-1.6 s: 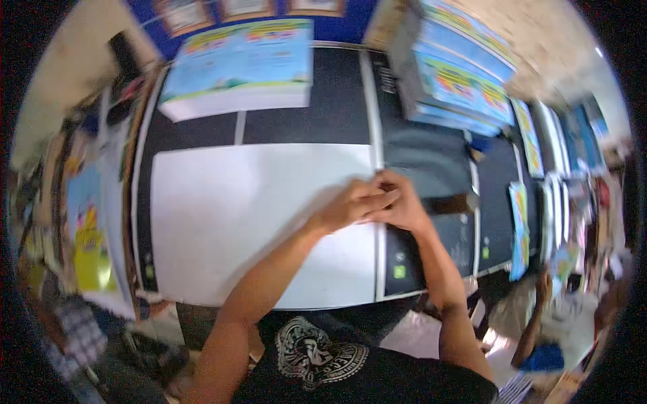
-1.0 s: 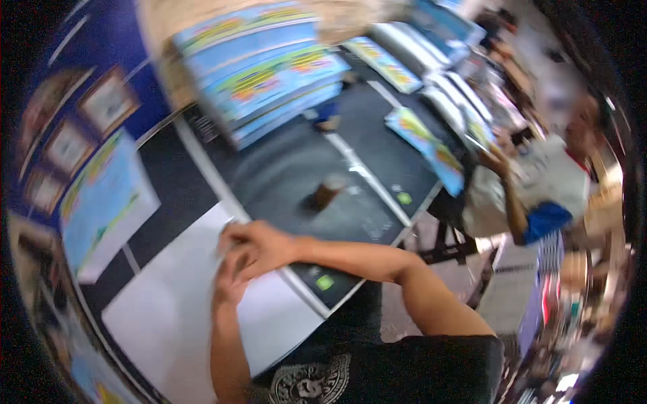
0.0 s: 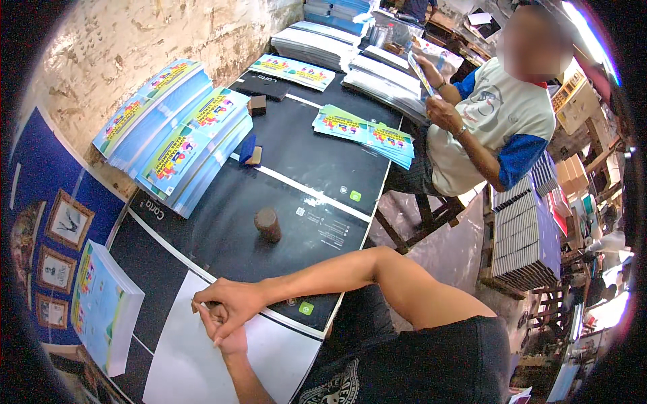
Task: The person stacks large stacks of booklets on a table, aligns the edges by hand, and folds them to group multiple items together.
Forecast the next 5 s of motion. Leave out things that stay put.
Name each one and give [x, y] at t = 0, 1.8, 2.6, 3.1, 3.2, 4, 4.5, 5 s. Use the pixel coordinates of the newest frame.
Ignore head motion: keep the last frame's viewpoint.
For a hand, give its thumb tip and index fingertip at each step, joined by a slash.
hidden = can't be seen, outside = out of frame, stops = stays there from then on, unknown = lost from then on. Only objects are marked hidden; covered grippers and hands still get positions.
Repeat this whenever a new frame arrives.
left hand: [189, 306]/[218, 303] [213, 322]/[212, 298] [219, 320]/[219, 300] [221, 319]/[222, 302] [222, 319]/[223, 302] [226, 316]/[230, 303] [229, 310]/[233, 300] [256, 301]/[256, 291]
right hand: [227, 349]/[201, 310] [217, 334]/[211, 316] [223, 334]/[215, 319] [223, 333]/[217, 320] [219, 334]/[216, 320] [224, 338]/[208, 323] [225, 334]/[212, 320] [241, 330]/[217, 312]

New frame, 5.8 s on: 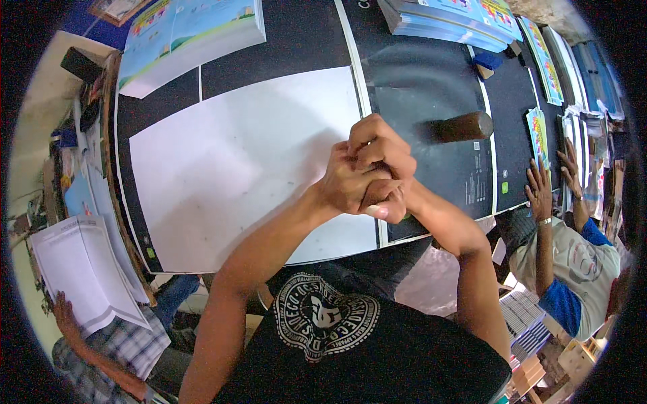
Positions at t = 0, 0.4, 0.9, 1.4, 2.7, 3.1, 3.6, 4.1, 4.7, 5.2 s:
left hand: [393, 189]/[386, 184] [419, 180]/[419, 168] [399, 129]/[403, 129] [387, 109]/[398, 154] [221, 218]/[219, 217] [215, 224]/[220, 229] [215, 230]/[222, 229] [222, 231]/[231, 240] [209, 294]/[201, 287] [273, 264]/[263, 261]
right hand: [365, 210]/[360, 164] [391, 180]/[385, 153] [405, 127]/[372, 112] [394, 99]/[356, 121] [281, 115]/[293, 92] [287, 95]/[288, 101] [276, 106]/[283, 108] [310, 84]/[308, 90] [339, 59]/[345, 71] [294, 58]/[315, 64]

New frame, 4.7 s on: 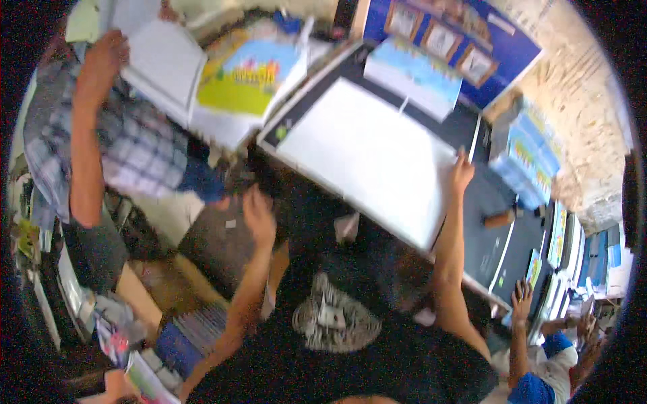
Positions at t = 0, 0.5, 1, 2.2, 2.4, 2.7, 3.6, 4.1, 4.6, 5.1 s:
left hand: [266, 197]/[263, 188] [278, 254]/[273, 245] [285, 245]/[281, 245] [382, 119]/[376, 117] [382, 104]/[375, 100] [379, 102]/[376, 99] [400, 108]/[387, 79] [397, 108]/[386, 80] stops
right hand: [460, 150]/[454, 159] [439, 134]/[442, 146] [444, 137]/[445, 148] [455, 122]/[469, 127] [450, 115]/[459, 118] [451, 113]/[454, 115] [432, 108]/[442, 109] [433, 107]/[442, 112] [432, 104]/[442, 110] [430, 105]/[440, 116]

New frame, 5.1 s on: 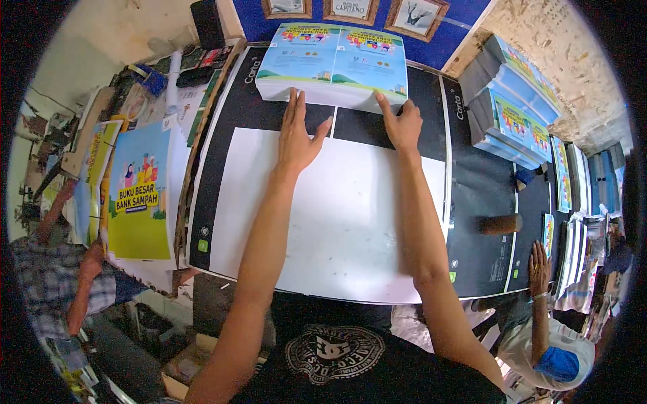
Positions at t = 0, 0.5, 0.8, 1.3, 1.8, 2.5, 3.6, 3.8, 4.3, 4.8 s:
left hand: [329, 121]/[299, 90] [347, 129]/[319, 90] [352, 131]/[320, 89] [346, 125]/[317, 88] [342, 123]/[312, 87] [356, 131]/[322, 89] [351, 121]/[317, 83] unknown
right hand: [377, 97]/[396, 101] [381, 95]/[406, 83] [382, 98]/[404, 87] [381, 92]/[411, 84] [383, 90]/[411, 82] [380, 91]/[398, 85] [383, 84]/[397, 86] [384, 85]/[406, 84] stops

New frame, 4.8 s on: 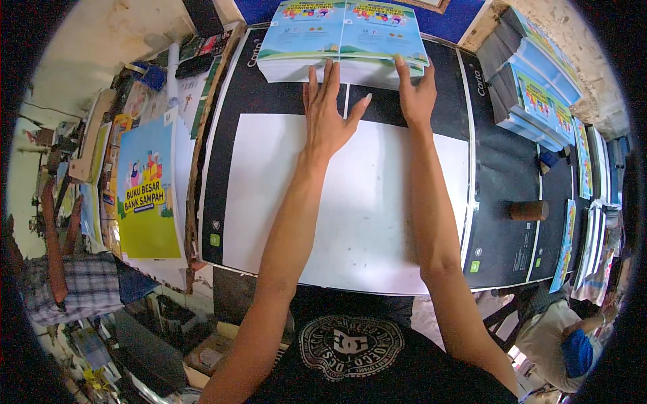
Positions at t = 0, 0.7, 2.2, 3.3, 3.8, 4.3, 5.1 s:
right hand: [396, 60]/[424, 56] [397, 59]/[421, 55] [385, 61]/[415, 61] [383, 66]/[415, 61] [384, 65]/[417, 60] stops

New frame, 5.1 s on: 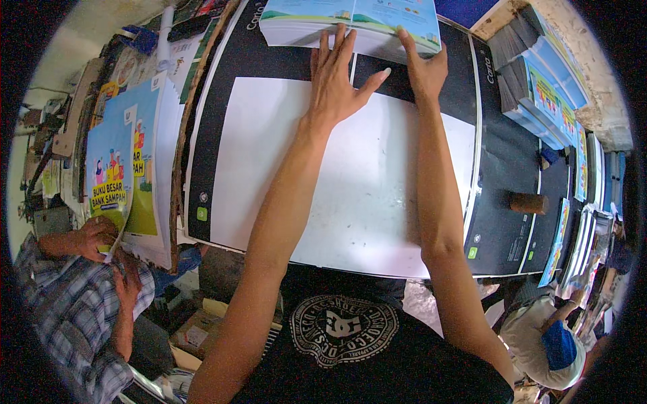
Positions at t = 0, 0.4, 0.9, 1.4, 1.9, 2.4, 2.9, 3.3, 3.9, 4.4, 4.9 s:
right hand: [398, 34]/[425, 39] [398, 31]/[431, 39] [400, 26]/[455, 35] [397, 22]/[450, 14] [402, 20]/[448, 17] [398, 23]/[446, 20] [393, 29]/[457, 25] [391, 31]/[457, 25] [400, 29]/[440, 23] [402, 29]/[447, 25] [409, 33]/[455, 29]

